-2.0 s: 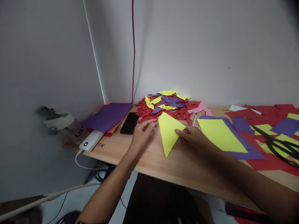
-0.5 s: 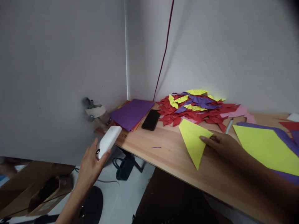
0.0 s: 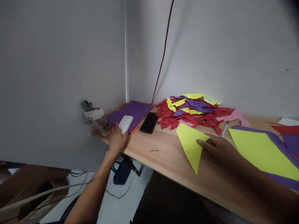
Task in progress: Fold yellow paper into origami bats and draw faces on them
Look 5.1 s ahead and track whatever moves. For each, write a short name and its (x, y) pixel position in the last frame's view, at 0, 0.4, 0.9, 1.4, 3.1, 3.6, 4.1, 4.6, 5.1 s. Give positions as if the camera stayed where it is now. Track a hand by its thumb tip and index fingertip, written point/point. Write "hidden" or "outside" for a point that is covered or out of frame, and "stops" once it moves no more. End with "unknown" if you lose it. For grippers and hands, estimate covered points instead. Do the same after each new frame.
folded yellow paper: (192, 144) (191, 144) (193, 138) (192, 140) (195, 127) (194, 127) (197, 126) (198, 124) (202, 128)
left hand: (127, 131)/(117, 123) (127, 129)/(118, 121) (154, 127)/(152, 119) (190, 131)/(188, 135) (195, 127)/(194, 127) (194, 127)/(194, 127) (195, 126)/(196, 126) (195, 124)/(198, 126) (192, 122)/(190, 113)
right hand: (197, 141)/(210, 150) (197, 141)/(209, 149) (198, 138)/(209, 148) (198, 139)/(200, 144) unknown

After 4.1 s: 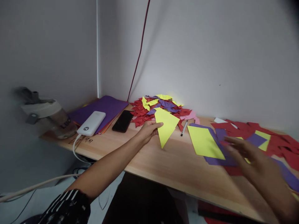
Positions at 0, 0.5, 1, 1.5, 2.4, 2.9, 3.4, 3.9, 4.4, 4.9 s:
folded yellow paper: (166, 124) (167, 123) (170, 126) (169, 143) (162, 151) stops
left hand: (164, 124)/(165, 125) (165, 123)/(167, 124) (162, 121)/(161, 112) (164, 145)/(165, 142) (154, 152)/(156, 154) (154, 154)/(154, 155) (155, 151)/(154, 153) (154, 152)/(154, 154) (155, 151)/(154, 155) (155, 152)/(155, 156)

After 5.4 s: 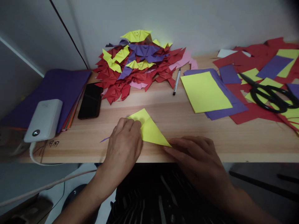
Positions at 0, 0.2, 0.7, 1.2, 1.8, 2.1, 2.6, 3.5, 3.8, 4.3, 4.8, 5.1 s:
left hand: (138, 134)/(140, 137) (138, 134)/(140, 136) (138, 133)/(141, 135) (139, 133)/(141, 134) (137, 135)/(140, 134) (136, 135)/(139, 136) (136, 141)/(136, 143) (141, 137)/(139, 144) (141, 136)/(140, 141) (141, 135)/(139, 140) (140, 133)/(137, 139) (140, 133)/(135, 140)
right hand: (177, 155)/(166, 150) (176, 154)/(166, 150) (173, 151)/(166, 149) (171, 147)/(167, 150) (175, 150)/(163, 141) (175, 149)/(166, 140) (169, 143)/(170, 145) (170, 141)/(172, 148) (171, 142)/(172, 148) (169, 145)/(157, 140) (167, 147)/(156, 139) (171, 148)/(156, 140)

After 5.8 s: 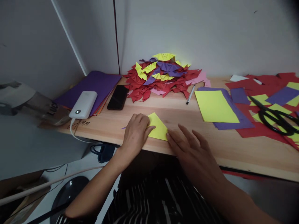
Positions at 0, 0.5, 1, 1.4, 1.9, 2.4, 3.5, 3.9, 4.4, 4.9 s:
folded yellow paper: (156, 127) (150, 126) (151, 128) (149, 125) (152, 126) (150, 125) (153, 126) (153, 125) (154, 128) (157, 143)
left hand: (154, 127)/(149, 127) (175, 168)/(170, 140) (150, 154)/(145, 134) (168, 151)/(168, 131) (172, 159)/(172, 134) (167, 158)/(166, 132) (162, 156)/(157, 130) (162, 156)/(158, 131) (153, 154)/(152, 132) (139, 155)/(149, 142)
right hand: (180, 150)/(168, 137) (178, 152)/(168, 139) (180, 151)/(167, 138) (179, 152)/(168, 137) (196, 165)/(182, 147) (176, 161)/(169, 144) (178, 162)/(169, 145) (165, 158)/(158, 140) (177, 164)/(169, 148) (176, 178)/(177, 189)

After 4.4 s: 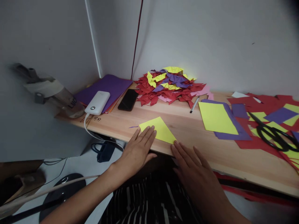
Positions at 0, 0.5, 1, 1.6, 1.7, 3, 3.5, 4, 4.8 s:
folded yellow paper: (159, 129) (162, 144) (161, 144) (167, 144) (169, 143) (174, 114) (165, 97) (161, 95) (166, 97)
black scissors: (268, 132) (268, 132) (268, 132) (268, 132) (268, 132) hidden hidden (192, 118) (186, 119)
left hand: (156, 153)/(157, 133) (144, 153)/(155, 141) (140, 153)/(146, 145) (158, 150)/(162, 152) (161, 149)/(164, 151) (168, 113)/(164, 116) (161, 96)/(159, 98) (158, 93)/(157, 92) (163, 96)/(162, 96)
right hand: (179, 164)/(172, 149) (177, 176)/(176, 188) (167, 166)/(163, 174) (162, 171)/(162, 184) (162, 171)/(161, 183) unknown

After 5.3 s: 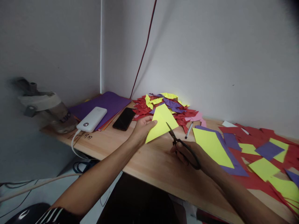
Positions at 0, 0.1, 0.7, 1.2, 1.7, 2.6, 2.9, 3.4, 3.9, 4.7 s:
folded yellow paper: (162, 122) (162, 122) (162, 122) (164, 123) (166, 125) (166, 126) (167, 128) (168, 129) (168, 129) (169, 132)
left hand: (160, 122)/(158, 121) (160, 122)/(158, 121) (160, 122)/(159, 121) (160, 124)/(160, 122) (163, 125)/(164, 123) (164, 127)/(166, 123) (165, 128)/(167, 126) (166, 130)/(168, 128) (166, 130)/(169, 129) (167, 132)/(170, 131)
right hand: (175, 142)/(172, 154) (175, 142)/(173, 154) (174, 145)/(175, 154) (176, 145)/(177, 156) (176, 145)/(177, 155) (176, 146)/(178, 155) (175, 147)/(178, 156) (176, 146)/(178, 155) (175, 147)/(181, 157) (176, 145)/(177, 156)

